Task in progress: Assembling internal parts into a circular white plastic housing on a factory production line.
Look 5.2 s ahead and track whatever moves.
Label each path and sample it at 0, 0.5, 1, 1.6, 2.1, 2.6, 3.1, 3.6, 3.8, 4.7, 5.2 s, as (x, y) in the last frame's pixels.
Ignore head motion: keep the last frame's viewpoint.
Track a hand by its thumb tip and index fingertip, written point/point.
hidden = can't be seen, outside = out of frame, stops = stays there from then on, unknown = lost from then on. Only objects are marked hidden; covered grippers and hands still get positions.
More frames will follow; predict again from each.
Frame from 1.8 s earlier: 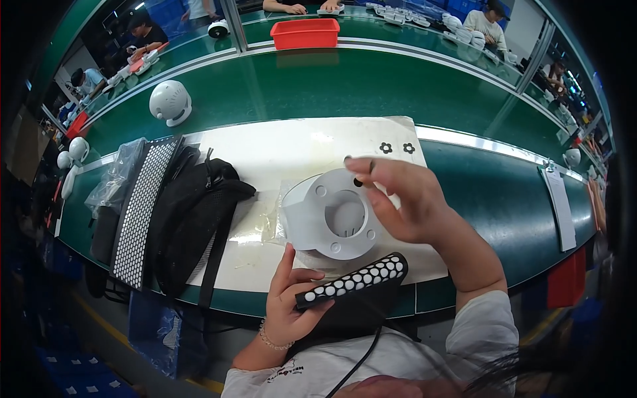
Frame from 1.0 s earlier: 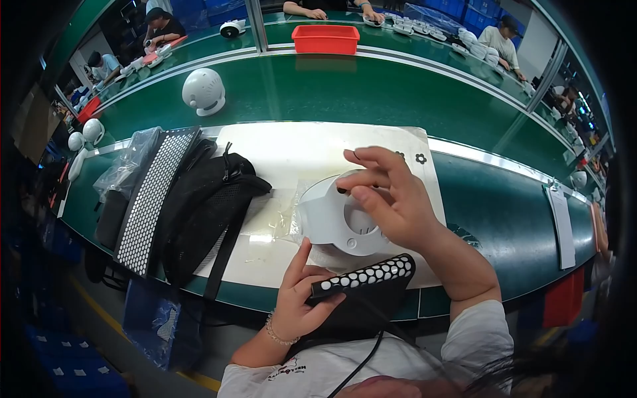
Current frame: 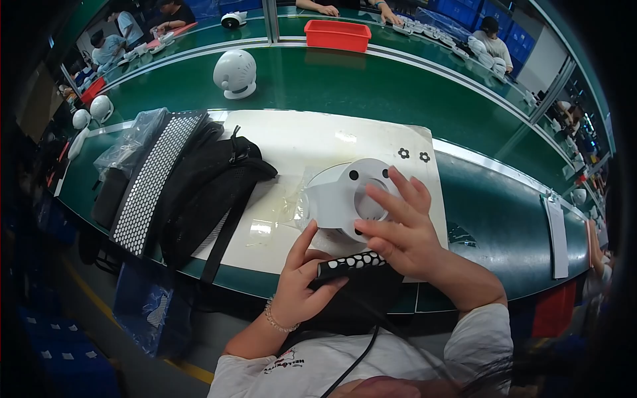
white round plastic housing with ring base: (350, 201) (351, 199) (352, 201) (350, 200) (349, 203) (349, 205) (349, 205) (392, 180) (421, 130) (490, 120) (490, 120)
white round plastic housing with ring base: (235, 74) (235, 74) (235, 74) (235, 74) (235, 74) (235, 74) (235, 74) (235, 74) (235, 74) (235, 74) (386, 77)
black sheet of adhesive foot pads: (358, 273) (345, 282) (358, 273) stops
small black round foot pad: (385, 173) (385, 173) (385, 173) (385, 173) (385, 173) (385, 173) (385, 173) (411, 153) (436, 115) hidden hidden
small black round foot pad: (353, 175) (353, 175) (353, 175) (353, 175) (353, 175) (353, 175) (353, 175) (381, 151) (411, 109) hidden hidden
small black round foot pad: (358, 231) (358, 231) (358, 231) (358, 231) (358, 231) (358, 231) (358, 231) (394, 205) (410, 146) hidden hidden
left hand: (341, 280)/(339, 263) (334, 281)/(335, 267) (333, 280)/(326, 272) (332, 279)/(326, 269) (331, 280)/(323, 270) (334, 282)/(326, 271) (332, 278)/(329, 268) (331, 282)/(325, 267) (331, 283)/(328, 264) (332, 282)/(329, 263) (333, 283)/(335, 261)
right hand: (369, 245)/(359, 228) (350, 277)/(346, 268) (386, 232)/(390, 224) (393, 228)/(390, 226) (389, 235)/(395, 229) (390, 239)/(391, 231) (389, 228)/(391, 185) (401, 202)/(390, 177) (425, 151)/(426, 135) (364, 128)/(361, 120) (361, 105)/(370, 101)

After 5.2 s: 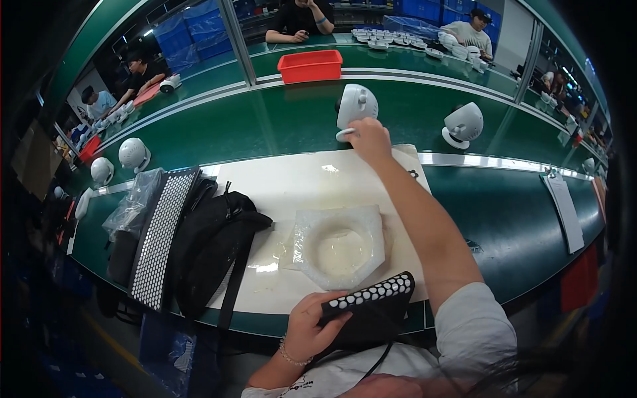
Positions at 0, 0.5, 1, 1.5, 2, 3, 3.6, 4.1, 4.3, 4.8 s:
white round plastic housing with ring base: (357, 110) (345, 233) (348, 239) stops
black sheet of adhesive foot pads: (369, 302) (372, 299) (359, 299) (356, 301) (358, 300) (359, 299) (363, 305) (364, 302) (364, 304) (369, 304)
small black round foot pad: hidden hidden hidden hidden hidden (371, 302) (367, 235) (359, 168) (348, 195) (343, 222)
small black round foot pad: hidden hidden hidden hidden hidden (377, 316) (376, 239) (368, 161) (357, 196) (335, 195)
left hand: (346, 316)/(344, 296) (348, 313)/(342, 294) (340, 308)/(329, 291) (335, 310)/(331, 303) (338, 311)/(332, 307) (341, 312)/(336, 310) (342, 312)/(333, 308) (346, 311)/(332, 308) (345, 310)/(335, 307) (348, 312)/(340, 303)
right hand: (345, 136)/(352, 130) (363, 191)/(362, 199) (390, 296)/(388, 274) (393, 285)/(393, 279) (402, 286)/(406, 282) (387, 315)/(379, 318) (395, 252)/(399, 231) (378, 206)/(370, 167) (379, 223)/(358, 199) (352, 222)/(340, 197)

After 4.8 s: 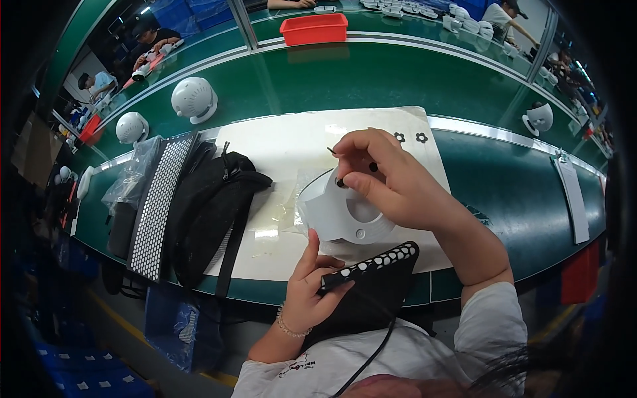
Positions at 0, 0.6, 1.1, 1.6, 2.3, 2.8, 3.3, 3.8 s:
white round plastic housing with ring base: (346, 205) (343, 204) (348, 205) (347, 207) (343, 209) (343, 213) (455, 73) (461, 79)
black sheet of adhesive foot pads: (370, 275) (362, 277) (358, 277) (360, 277) (359, 273) (359, 278) (359, 285) (352, 285)
small black round foot pad: (373, 167) (373, 167) (373, 167) (373, 167) (373, 167) (365, 178) hidden hidden
small black round foot pad: (340, 183) (335, 188) (335, 188) (335, 188) (335, 188) (327, 197) hidden hidden
small black round foot pad: (331, 151) (354, 237) (353, 243) (353, 243) (353, 243) (346, 253) hidden hidden
small black round foot pad: hidden hidden hidden (384, 247) (383, 226) hidden hidden hidden
left hand: (347, 283)/(339, 272) (345, 282)/(337, 273) (342, 281)/(335, 275) (342, 285)/(334, 278) (337, 283)/(326, 279) (336, 287)/(323, 286) (336, 293)/(331, 281) (328, 294)/(317, 287)
right hand: (352, 183)/(340, 155) (364, 237)/(368, 228) (378, 264)/(372, 246) (387, 249)/(391, 243) (398, 241)/(389, 227) (379, 225)/(370, 208) (443, 97)/(440, 88) (411, 108)/(403, 103)

